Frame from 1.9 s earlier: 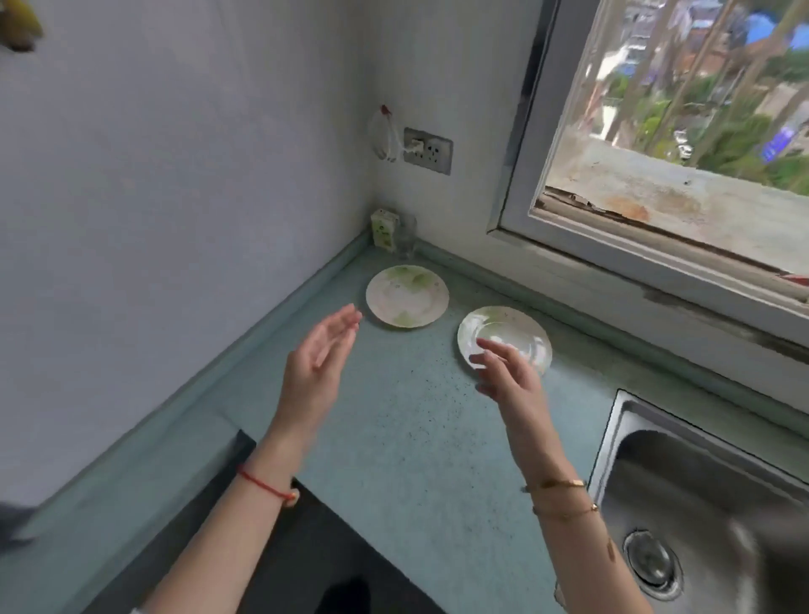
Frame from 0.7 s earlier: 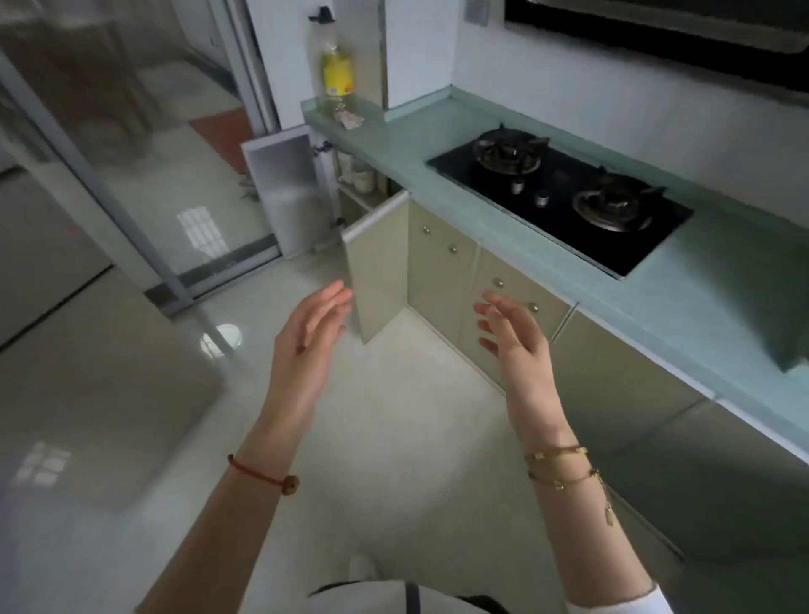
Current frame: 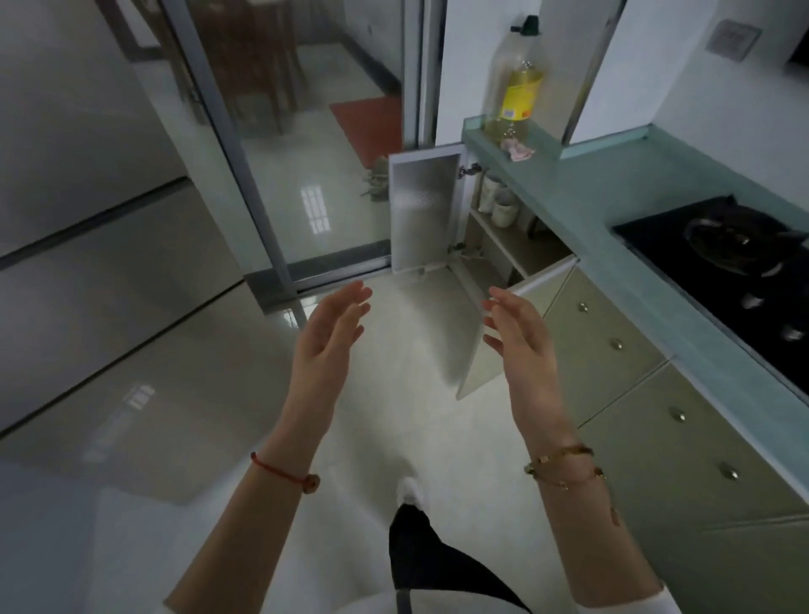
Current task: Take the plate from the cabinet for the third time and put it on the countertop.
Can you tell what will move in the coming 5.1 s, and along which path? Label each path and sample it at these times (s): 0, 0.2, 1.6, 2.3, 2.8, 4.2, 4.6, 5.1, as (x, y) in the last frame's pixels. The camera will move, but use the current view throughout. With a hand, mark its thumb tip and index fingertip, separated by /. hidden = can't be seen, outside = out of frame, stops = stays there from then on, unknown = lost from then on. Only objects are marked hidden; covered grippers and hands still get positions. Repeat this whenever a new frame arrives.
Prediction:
white plate with green leaf pattern: hidden hidden (502, 262) (502, 262) (509, 294) (486, 270) (485, 226) (502, 157)
left hand: (357, 308)/(367, 288) (360, 218)/(367, 201) (462, 133)/(469, 133) (487, 254)/(488, 255) (499, 288)/(503, 286) (470, 265)/(480, 260) (466, 225)/(479, 218) (487, 157)/(509, 151)
right hand: (497, 307)/(487, 292) (479, 224)/(473, 212) (500, 167)/(503, 167) (502, 284)/(503, 285) (520, 305)/(522, 312) (494, 294)/(505, 291) (493, 258)/(505, 255) (502, 201)/(521, 193)

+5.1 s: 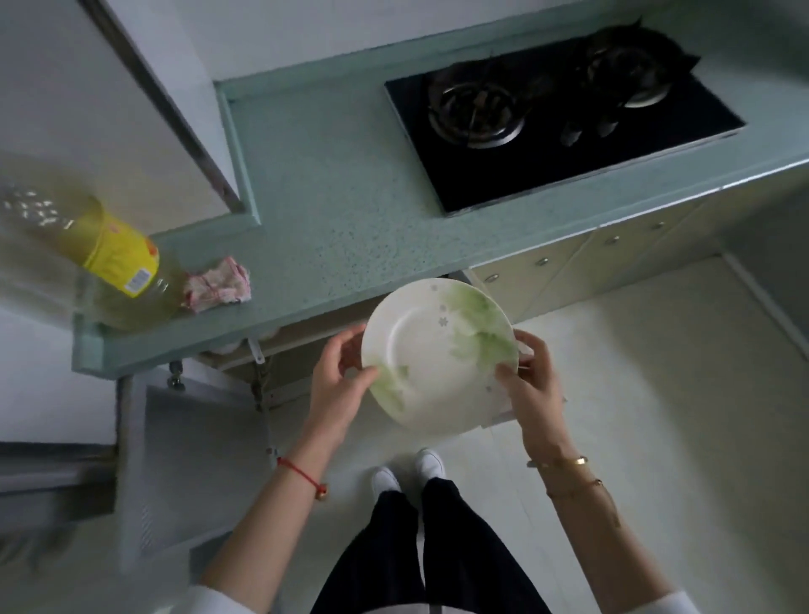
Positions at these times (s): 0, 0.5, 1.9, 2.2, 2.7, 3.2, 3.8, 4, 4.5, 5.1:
white plate with green leaf pattern: (440, 356) (750, 389) outside outside outside outside outside stops
left hand: (378, 375)/(370, 328) (649, 356)/(663, 306) outside outside outside outside outside outside outside outside
right hand: (501, 371)/(506, 336) (805, 445)/outside outside outside outside outside outside outside outside outside

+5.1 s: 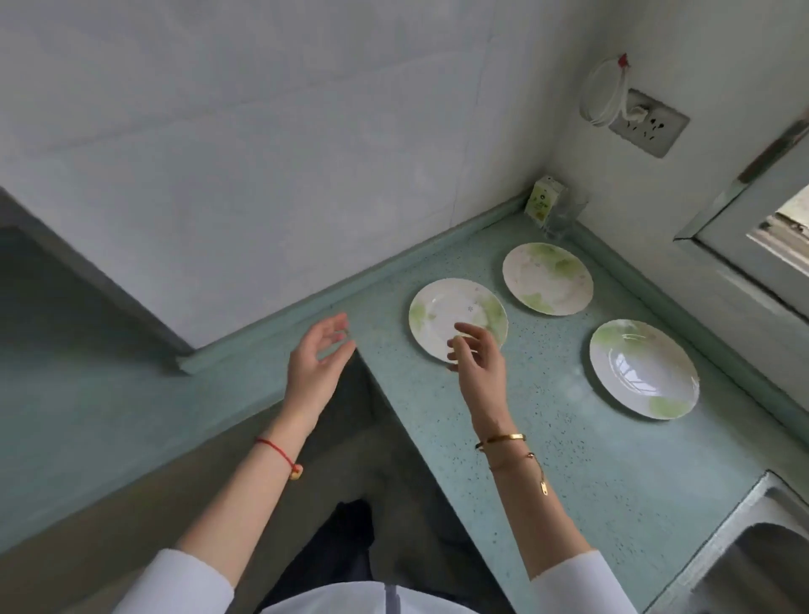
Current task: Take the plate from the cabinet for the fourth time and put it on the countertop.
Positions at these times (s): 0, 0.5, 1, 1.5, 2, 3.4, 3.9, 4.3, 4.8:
left hand: (352, 342)/(348, 317) outside unknown
right hand: (458, 339)/(455, 326) (169, 570)/(156, 554) outside unknown

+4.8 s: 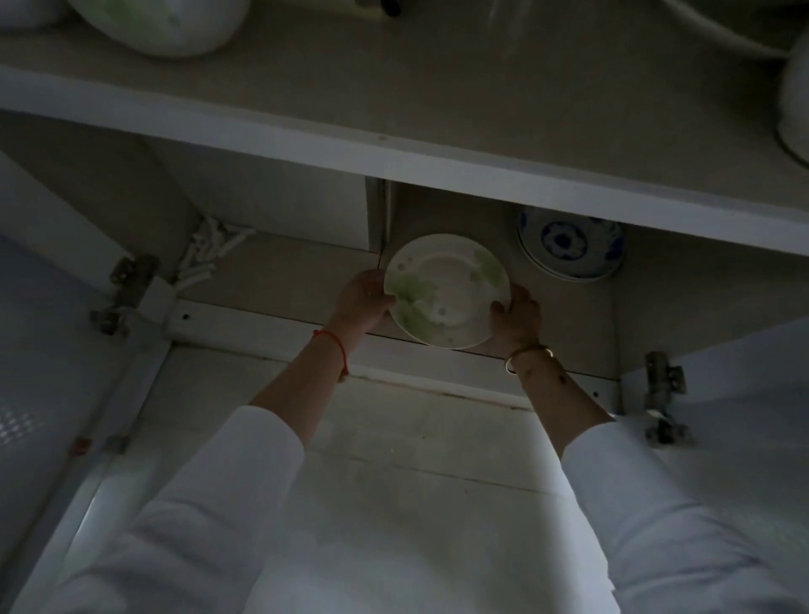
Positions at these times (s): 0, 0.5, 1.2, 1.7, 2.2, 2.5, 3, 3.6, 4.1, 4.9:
white plate with green leaf pattern: (446, 291) (443, 322) hidden hidden hidden hidden hidden hidden hidden hidden
left hand: (396, 308)/(398, 287) (375, 339)/(383, 312) unknown
right hand: (491, 301)/(508, 291) (513, 349)/(515, 329) unknown

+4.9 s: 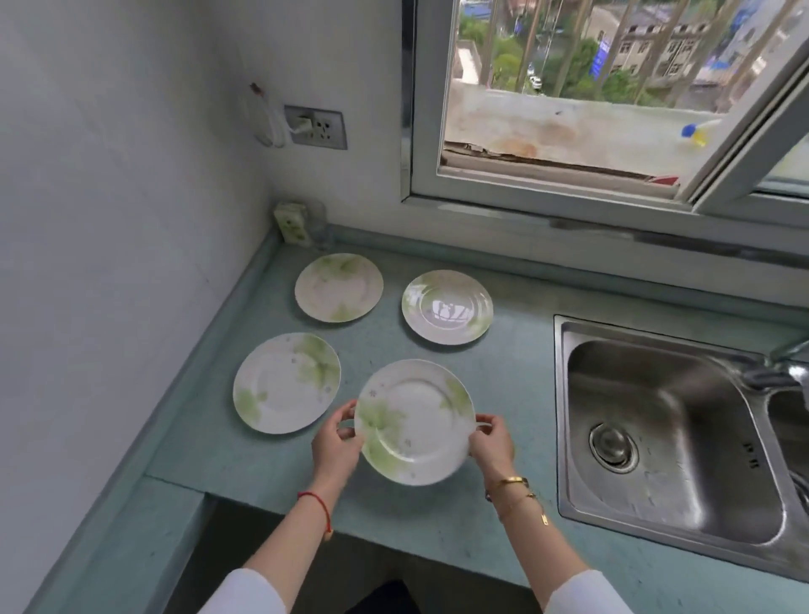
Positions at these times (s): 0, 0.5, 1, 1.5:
left hand: (365, 435)/(356, 402) (354, 424)/(354, 389) stops
right hand: (473, 442)/(472, 421) (462, 430)/(462, 412) (462, 432)/(461, 415) (455, 431)/(457, 413)

